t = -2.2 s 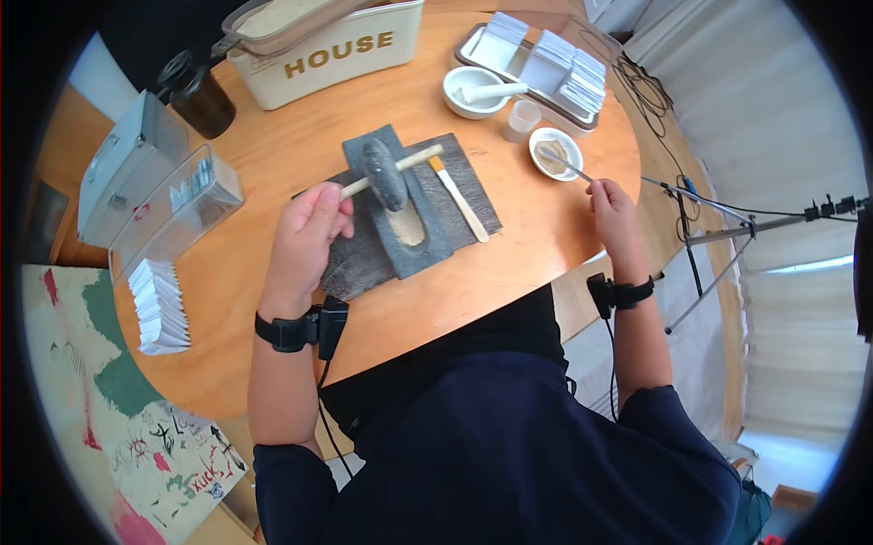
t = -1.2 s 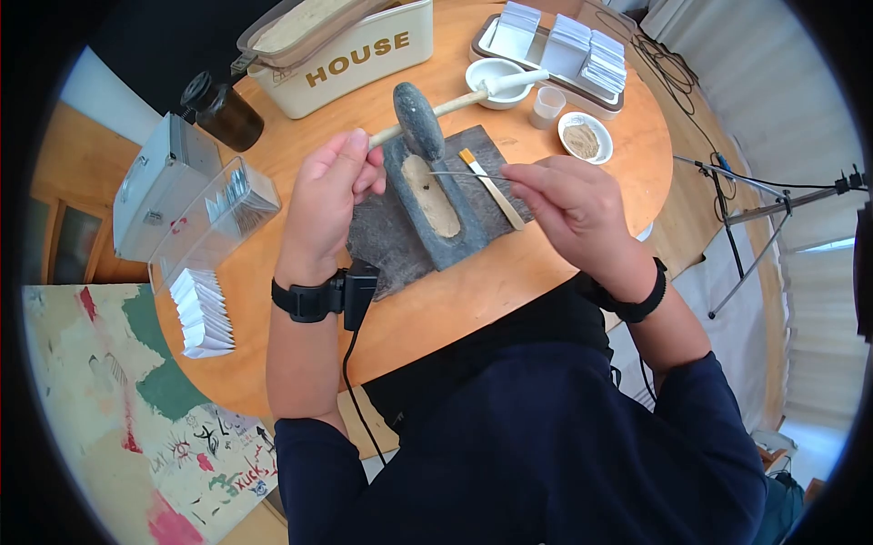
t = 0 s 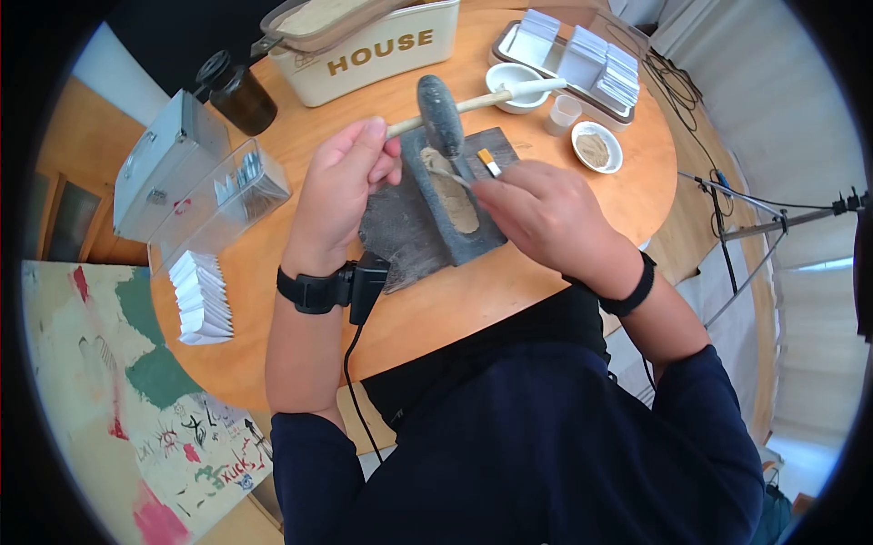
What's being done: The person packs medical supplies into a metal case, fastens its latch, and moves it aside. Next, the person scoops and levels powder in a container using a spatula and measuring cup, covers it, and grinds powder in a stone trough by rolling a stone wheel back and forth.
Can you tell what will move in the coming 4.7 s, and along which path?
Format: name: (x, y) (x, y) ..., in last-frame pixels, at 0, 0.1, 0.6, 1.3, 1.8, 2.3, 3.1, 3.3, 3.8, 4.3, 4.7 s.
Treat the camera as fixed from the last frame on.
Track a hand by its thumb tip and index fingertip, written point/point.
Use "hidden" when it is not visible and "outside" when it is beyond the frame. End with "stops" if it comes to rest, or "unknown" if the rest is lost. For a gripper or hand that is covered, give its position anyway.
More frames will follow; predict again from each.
small metal spatula: (461, 181) (463, 201) (465, 191) (486, 220) (489, 218) (451, 154) (468, 185) (487, 202) (474, 189) (486, 192) (498, 207)
right hand: (495, 205)/(493, 194) (490, 222)/(488, 209) (490, 217)/(492, 208) (511, 233)/(512, 223) (507, 221)/(507, 215) (477, 173)/(477, 163) (492, 194)/(493, 186) (509, 210)/(511, 202) (496, 198)/(500, 191) (508, 190)/(512, 188) (519, 200)/(524, 200)

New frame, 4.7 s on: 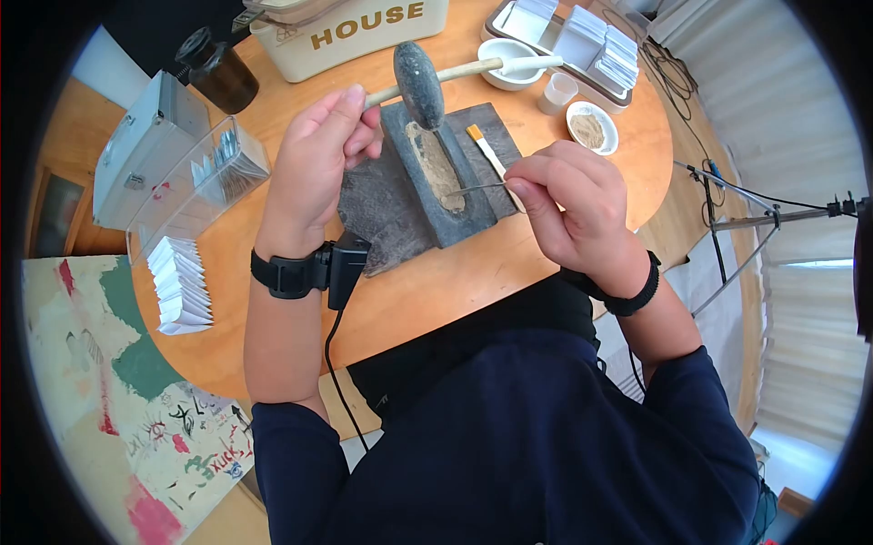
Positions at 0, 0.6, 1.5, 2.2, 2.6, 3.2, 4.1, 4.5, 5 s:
small metal spatula: (490, 185) (491, 178) (473, 169) (484, 186) (486, 216) (473, 207) (490, 203) (484, 207) (616, 144)
right hand: (513, 179)/(518, 178) (509, 174)/(514, 173) (496, 177)/(503, 172) (521, 202)/(522, 190) (517, 237)/(519, 224) (493, 230)/(501, 216) (531, 225)/(535, 214) (539, 231)/(542, 225) (637, 160)/(634, 167)

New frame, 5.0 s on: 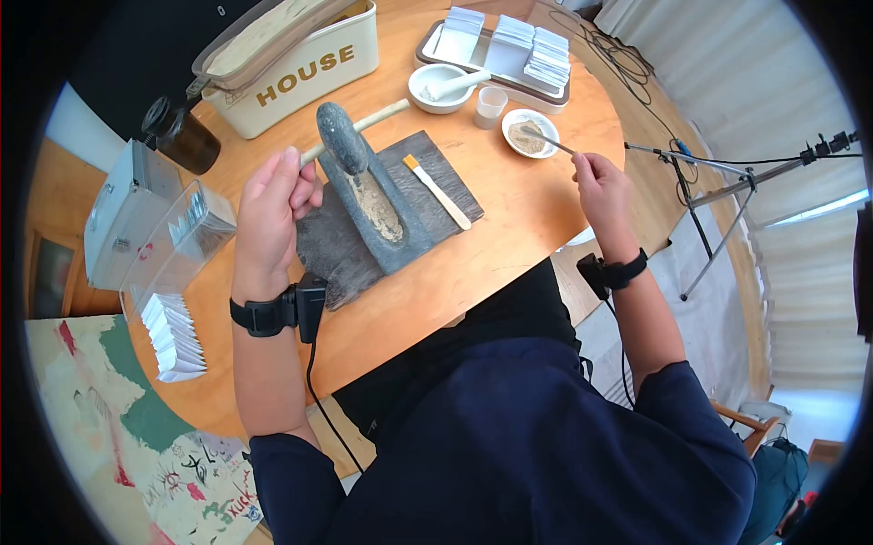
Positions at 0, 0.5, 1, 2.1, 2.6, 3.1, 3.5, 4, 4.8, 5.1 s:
stone grinding wheel with wooden axle: (342, 138) (338, 148) (345, 159) (361, 185) (356, 185) (351, 162) (350, 168) (362, 178) (363, 180) (369, 200)
left hand: (288, 148)/(305, 176) (289, 164)/(309, 186) (304, 168)/(323, 190) (317, 192)/(327, 221) (311, 196)/(324, 213) (306, 171)/(315, 180) (309, 177)/(316, 187) (318, 184)/(321, 196) (320, 190)/(322, 201) (326, 211)/(329, 222)
right hand: (578, 155)/(577, 163) (569, 156)/(578, 155) (388, 132)/(389, 130) (411, 158)/(411, 160) (410, 157)/(404, 159) (394, 136)/(391, 139) (388, 138)/(387, 142) (396, 150)/(397, 152) (397, 156)/(399, 158) (406, 174)/(406, 176)

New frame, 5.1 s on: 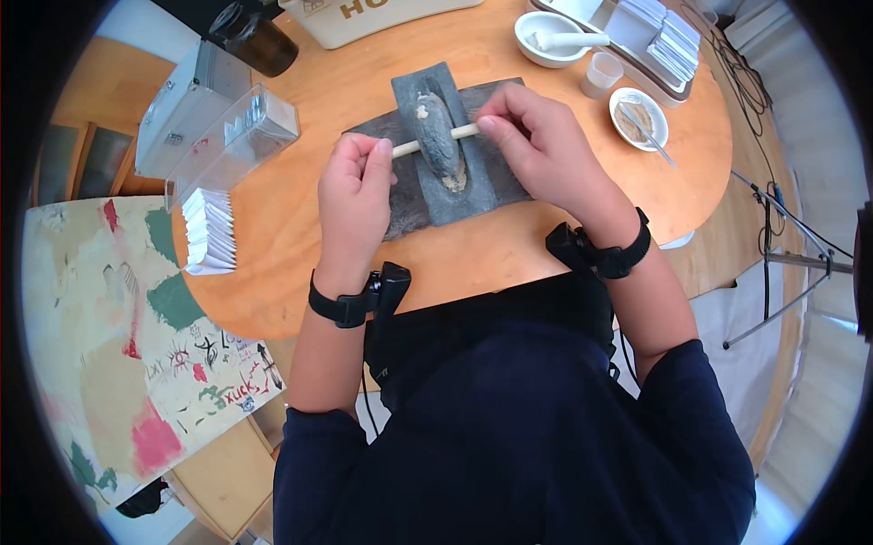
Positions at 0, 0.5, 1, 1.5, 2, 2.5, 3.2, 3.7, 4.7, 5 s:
right hand: (483, 122)/(484, 124) (490, 127)/(491, 129) (488, 120)/(491, 124) (491, 125)/(492, 126) (493, 120)/(495, 121) (491, 121)/(493, 122) (490, 117)/(492, 117) (490, 121)/(492, 122) (499, 120)/(505, 123) (498, 113)/(504, 115)

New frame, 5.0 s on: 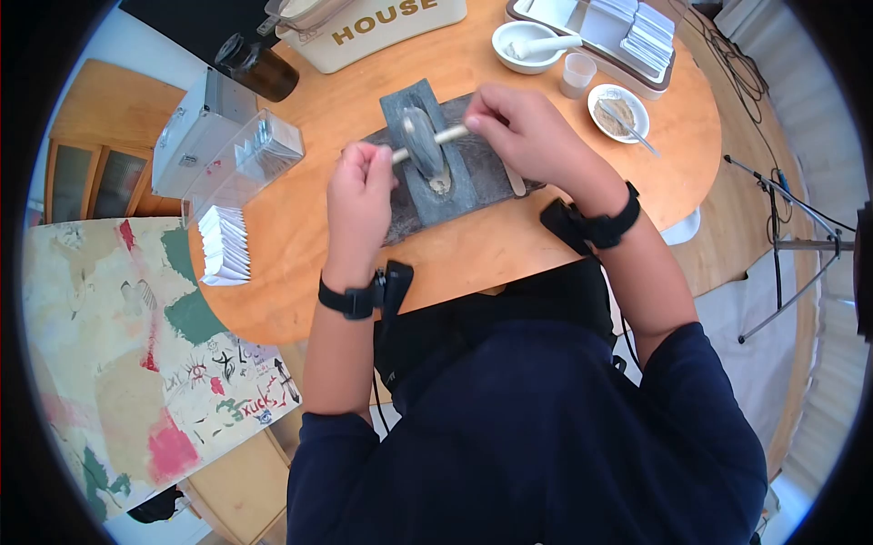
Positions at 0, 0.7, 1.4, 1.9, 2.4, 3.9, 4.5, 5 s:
left hand: (385, 149)/(389, 161) (386, 147)/(390, 161) (388, 160)/(390, 173) (386, 151)/(387, 166) (387, 155)/(389, 171) (389, 158)/(386, 171) (386, 157)/(384, 172) (384, 163)/(384, 179)

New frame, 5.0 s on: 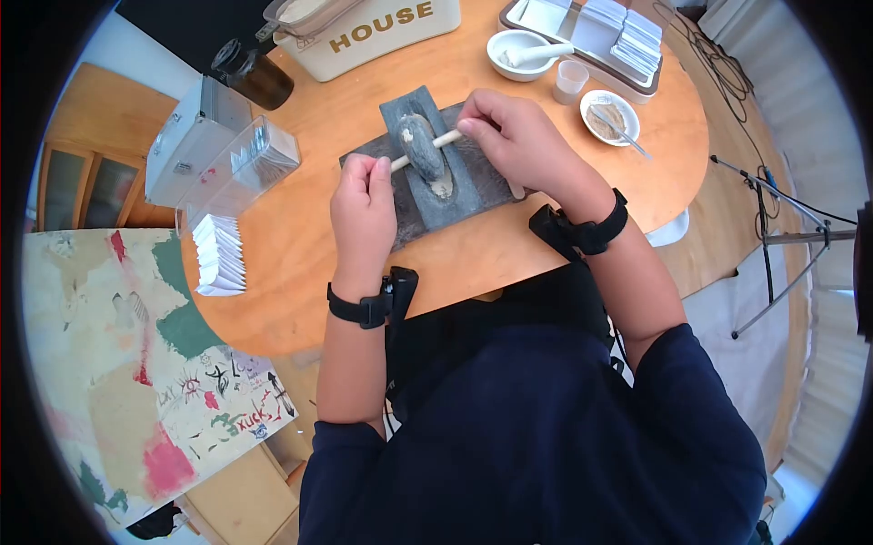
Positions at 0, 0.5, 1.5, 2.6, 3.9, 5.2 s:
stone grinding wheel with wooden axle: (421, 149) (421, 149) (424, 164) (424, 149) (437, 170) (406, 118)
left hand: (386, 169)/(385, 184) (384, 171)/(382, 186) (379, 174)/(379, 193) (372, 159)/(375, 177) (391, 199)/(390, 205) (347, 134)/(354, 144)
right hand: (466, 132)/(470, 135) (461, 131)/(462, 131) (461, 136)/(462, 137) (461, 135)/(463, 137) (468, 150)/(469, 152) (427, 95)/(423, 103)

